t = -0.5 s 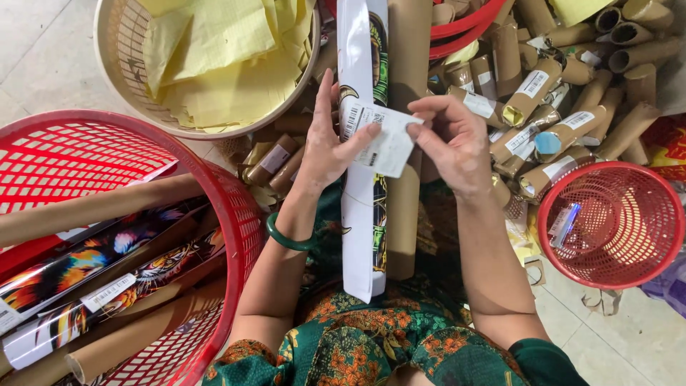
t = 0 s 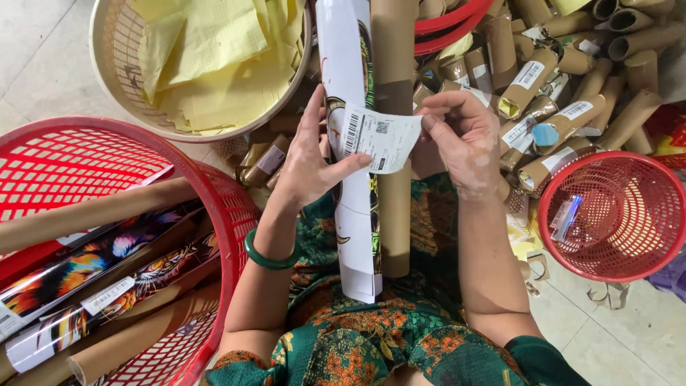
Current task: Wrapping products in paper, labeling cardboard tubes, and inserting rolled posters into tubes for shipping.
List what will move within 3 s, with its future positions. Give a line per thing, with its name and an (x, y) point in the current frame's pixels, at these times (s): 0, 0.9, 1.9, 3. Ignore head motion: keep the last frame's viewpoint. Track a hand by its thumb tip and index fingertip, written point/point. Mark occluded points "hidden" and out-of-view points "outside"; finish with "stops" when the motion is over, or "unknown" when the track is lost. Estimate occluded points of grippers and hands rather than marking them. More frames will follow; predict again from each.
white shipping label: (379, 138) (369, 113) (365, 103) (287, 109)
rolled white printed poster: (352, 150) (356, 173) stops
left hand: (366, 162)/(317, 85) (377, 123)/(343, 52) (389, 122)/(329, 40) (240, 116)/(246, 113)
right hand: (424, 120)/(429, 105) (426, 124)/(416, 119) (415, 140)/(415, 137) (510, 92)/(515, 99)

